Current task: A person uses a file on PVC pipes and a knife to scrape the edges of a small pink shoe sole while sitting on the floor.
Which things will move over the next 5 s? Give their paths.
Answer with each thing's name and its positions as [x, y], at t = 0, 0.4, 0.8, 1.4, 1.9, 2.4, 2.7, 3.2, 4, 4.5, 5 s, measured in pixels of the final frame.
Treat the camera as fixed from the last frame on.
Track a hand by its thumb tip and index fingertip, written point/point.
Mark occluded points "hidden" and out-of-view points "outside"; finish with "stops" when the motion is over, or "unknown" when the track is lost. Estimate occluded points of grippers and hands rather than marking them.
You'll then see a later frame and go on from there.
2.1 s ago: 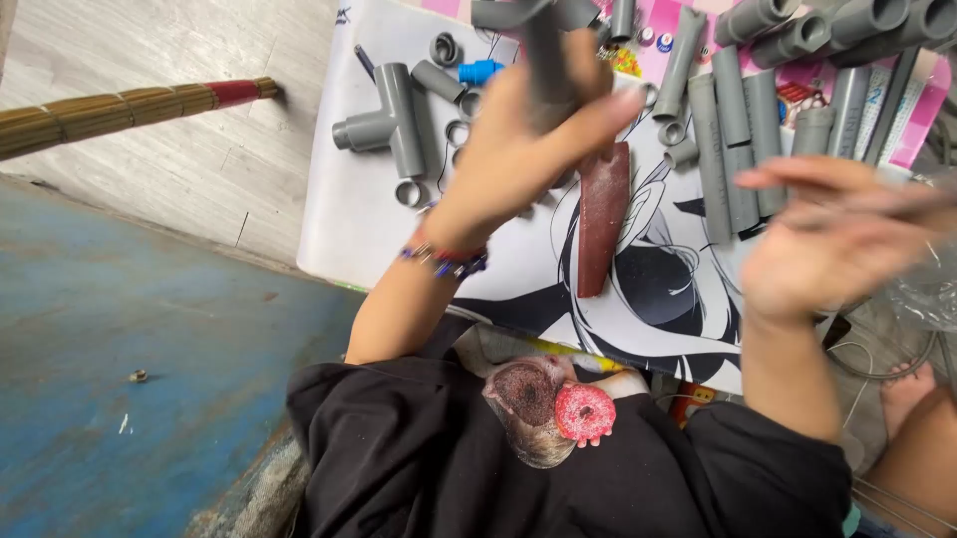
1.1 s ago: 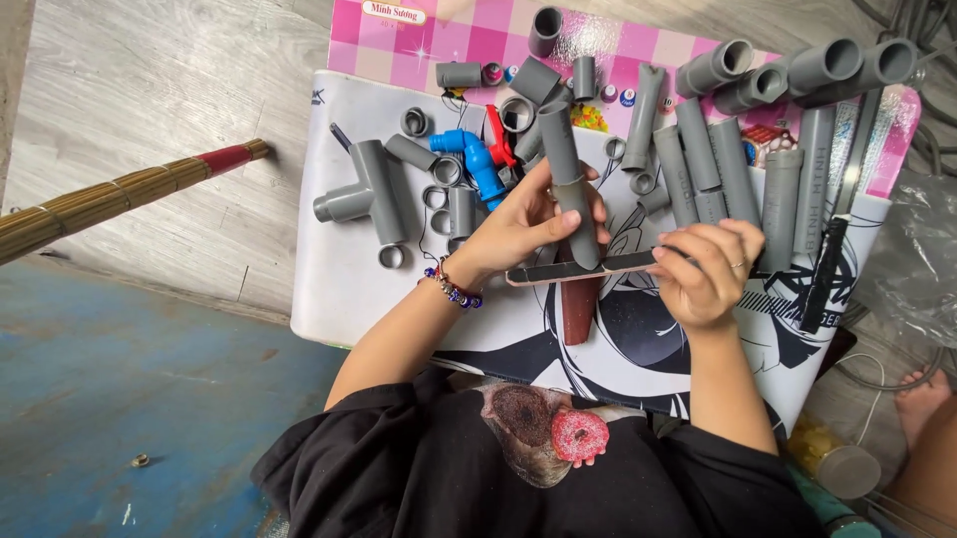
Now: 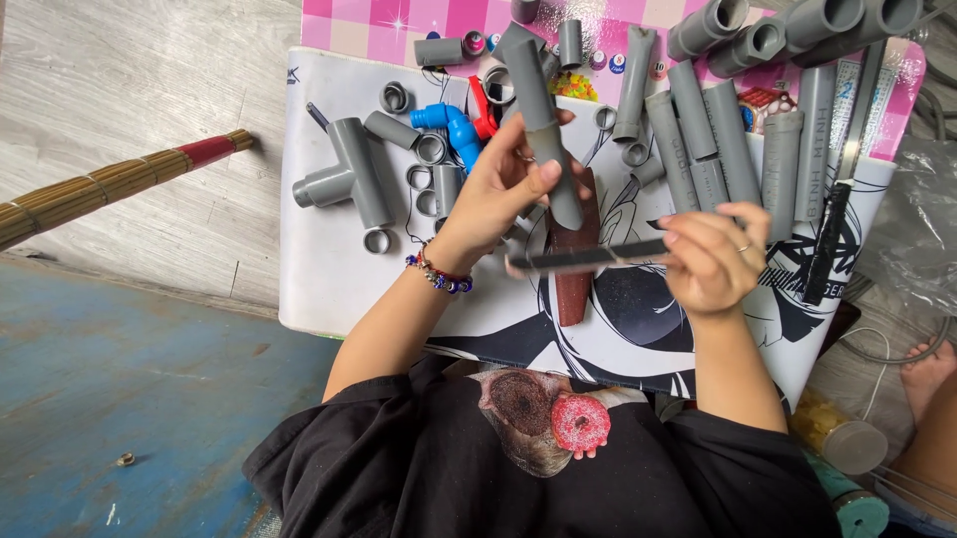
grey PVC pipe with angled tip: [544, 138] [554, 138] [566, 149] [580, 170] [555, 159] [569, 170] [567, 171] [570, 177] [569, 186] [570, 191] [556, 188]
black nail file: [601, 256] [622, 228] [587, 261] [592, 256] [609, 240] [616, 238] [612, 244] [630, 239] [595, 261] [596, 263] [667, 233]
left hand: [556, 167]/[564, 111] [564, 165]/[576, 118] [575, 181]/[589, 130] [591, 219]/[606, 149] [572, 205]/[589, 131] [581, 208]/[599, 144] [578, 205]/[596, 140] [580, 210]/[600, 143] [577, 209]/[597, 154] [577, 213]/[596, 160] [561, 205]/[585, 139]
right hand: [650, 251]/[661, 233] [664, 249]/[659, 217] [631, 228]/[634, 229] [666, 211]/[651, 219] [679, 208]/[674, 215] [691, 204]/[682, 208] [671, 208]/[681, 210] [703, 206]/[706, 207] [658, 212]/[663, 226] [653, 217]/[661, 223] [735, 196]/[743, 204]

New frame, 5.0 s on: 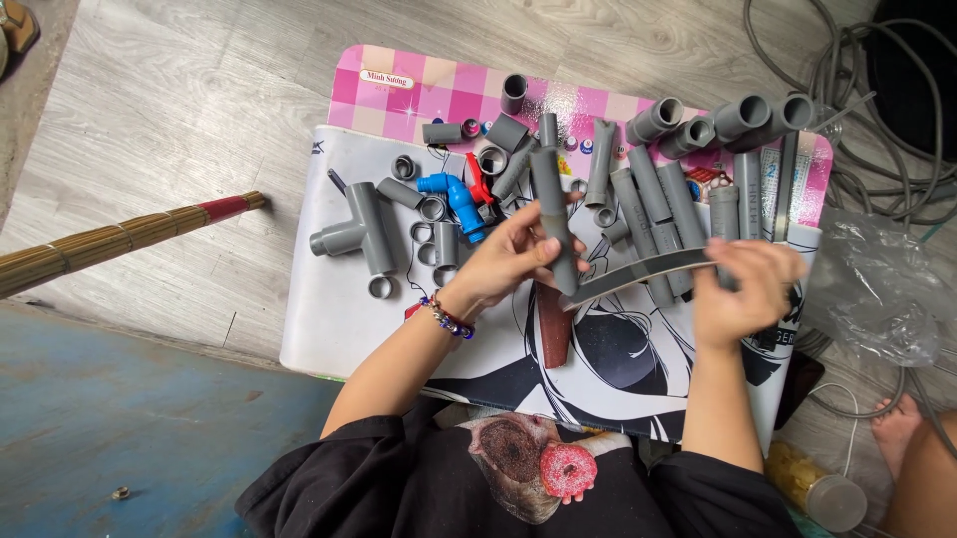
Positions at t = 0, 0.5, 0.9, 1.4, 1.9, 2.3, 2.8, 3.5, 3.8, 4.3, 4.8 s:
grey PVC pipe with angled tip: [555, 221] [567, 234] [582, 245] [625, 264] stops
black nail file: [646, 267] [656, 275] [790, 192] [707, 198] [690, 208] [684, 200] stops
saw blade knife with black taped handle: [781, 227] [781, 227] [781, 227] [781, 227] [781, 227] [781, 227] [749, 252] [787, 252] [784, 251] [778, 248] [765, 250]
short grey PVC pipe: [513, 170] [513, 170] [513, 170] [513, 170] [513, 170] [513, 170] [513, 170] [513, 170] [520, 157] [534, 180] [537, 200]
left hand: [557, 245]/[575, 195] [568, 265]/[586, 213] [589, 269]/[567, 195] [586, 275]/[593, 226] [548, 228]/[554, 215] [567, 236]/[578, 223] [528, 300]/[507, 273] [504, 155]/[492, 143] [503, 165]/[493, 153] [521, 182]/[498, 158] [518, 189]/[530, 169]
right hand: [702, 244]/[709, 249] [660, 261]/[668, 266] [769, 246]/[773, 264] [727, 231]/[724, 254] [734, 233]/[739, 242] [776, 241]/[795, 241] [751, 295]/[774, 301] [781, 292]/[788, 295] stops

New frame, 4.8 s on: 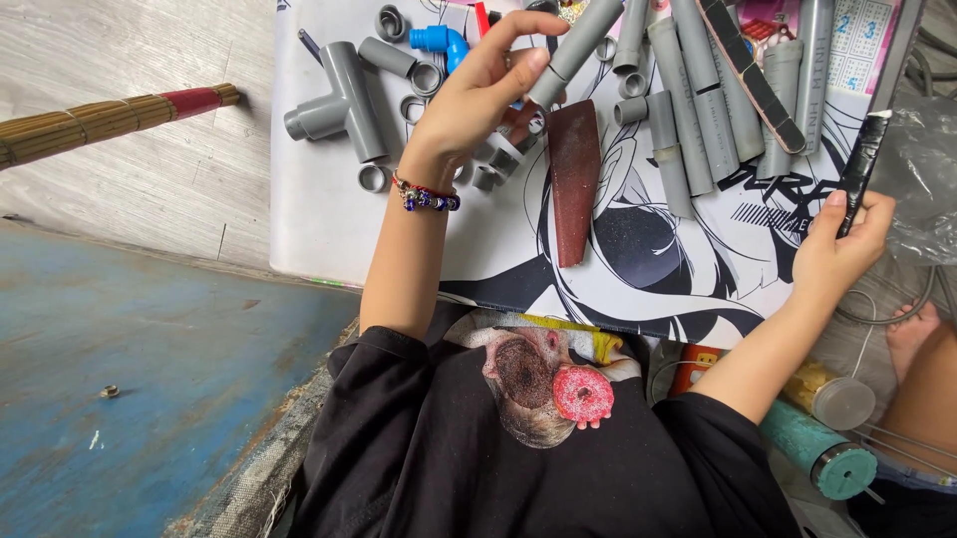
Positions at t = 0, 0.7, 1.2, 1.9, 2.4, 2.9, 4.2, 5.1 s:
saw blade knife with black taped handle: [879, 114] [942, 143] [630, 192] [593, 201] [602, 225] [597, 206] [588, 189] [599, 224]
short grey PVC pipe: [574, 51] [560, 200] [566, 178] [563, 176] [563, 174] [567, 175] [561, 170] [555, 164]
left hand: [543, 55]/[560, 27] [559, 215]/[553, 193] [565, 202]/[565, 181] [565, 198]/[557, 191] [566, 193]/[561, 187] [567, 197]/[561, 188] [567, 198]/[566, 191] [567, 190]/[563, 190]
right hand: [841, 197]/[846, 201] [851, 231]/[866, 212] [654, 316]/[662, 275] [631, 316]/[632, 278] [633, 333]/[637, 296] [624, 315]/[629, 276] [625, 303]/[626, 266] [639, 335]/[643, 299]

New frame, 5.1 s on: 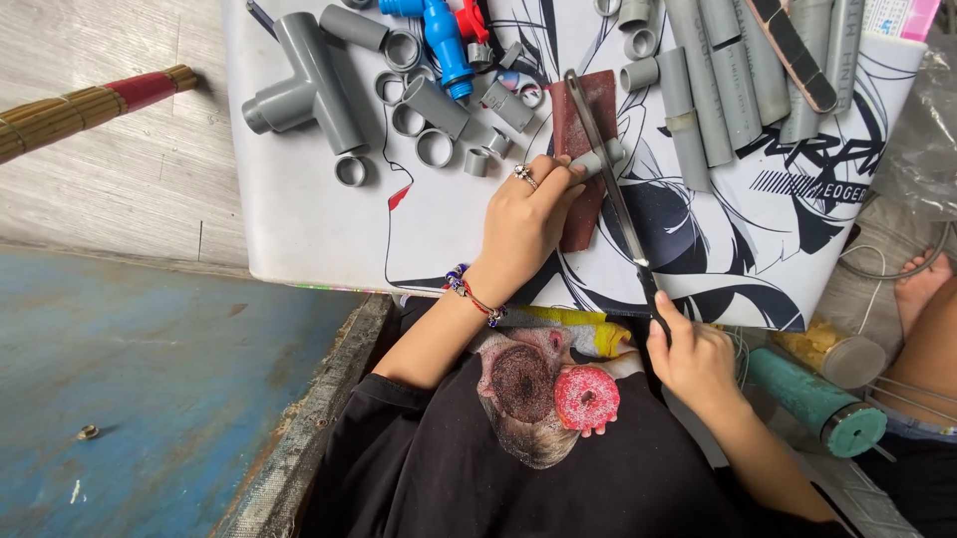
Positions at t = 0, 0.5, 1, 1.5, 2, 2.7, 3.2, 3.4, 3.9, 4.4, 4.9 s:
saw blade knife with black taped handle: [624, 220] [621, 220] [614, 194] [626, 221] [627, 224] [624, 209] [631, 219] [612, 178] [629, 209] [636, 216] [640, 221]
right hand: [657, 324]/[661, 287] [637, 333]/[642, 296] [642, 303]/[648, 266] [657, 323]/[665, 292] [665, 325]/[667, 291] [649, 312]/[660, 276] [664, 320]/[672, 285] [648, 281]/[655, 247] [657, 310]/[665, 276] [675, 316]/[680, 279] [679, 321]/[687, 287]

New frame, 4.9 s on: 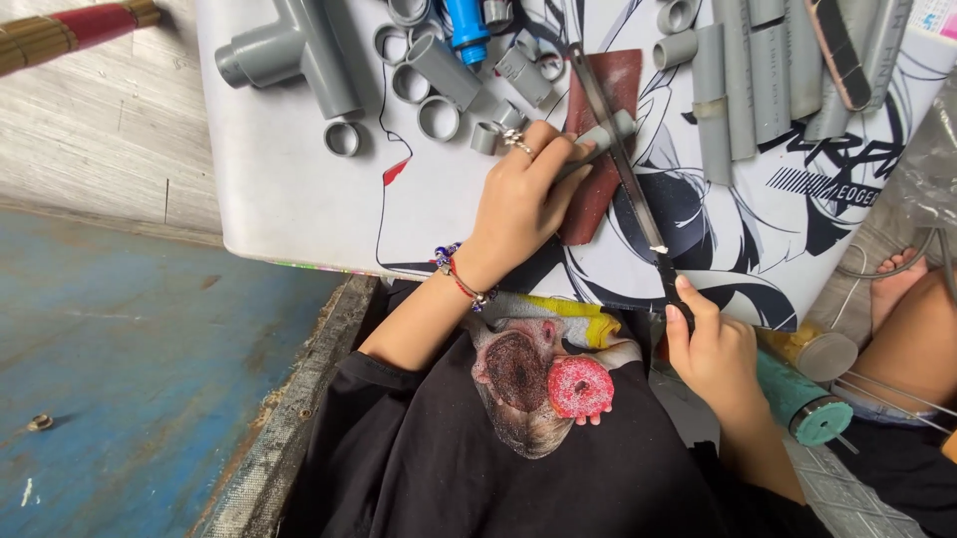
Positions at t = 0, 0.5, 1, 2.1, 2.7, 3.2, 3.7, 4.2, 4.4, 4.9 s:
saw blade knife with black taped handle: [640, 208] [636, 208] [624, 184] [631, 198] [639, 216] [640, 216] [636, 204] [627, 200] [637, 230] [638, 217]
right hand: [674, 312]/[684, 278] [663, 307]/[668, 284] [646, 281]/[656, 268] [653, 293]/[662, 284] [661, 310]/[675, 301] [661, 305]/[671, 300] [651, 293]/[663, 292] [644, 289]/[653, 279] [654, 318]/[663, 307] [659, 297]/[675, 283]

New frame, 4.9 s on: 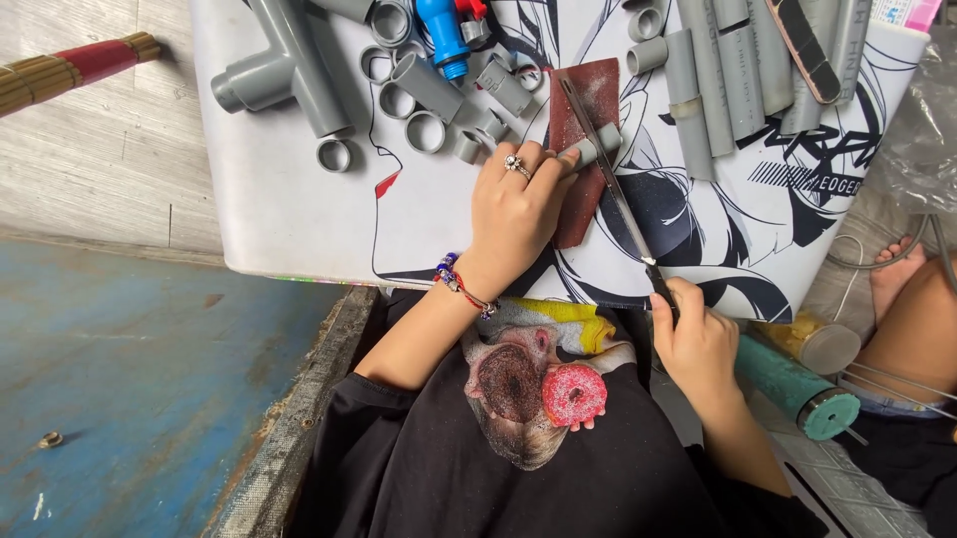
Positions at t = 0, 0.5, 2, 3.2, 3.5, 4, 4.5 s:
saw blade knife with black taped handle: [630, 220] [626, 215] [619, 205] [617, 210] [608, 187] [625, 219] [626, 225]
right hand: [653, 297]/[668, 283] [657, 297]/[662, 274] [660, 289]/[652, 262] [658, 293]/[652, 268] [642, 277]/[638, 247] [661, 298]/[657, 276] [670, 302]/[664, 276]

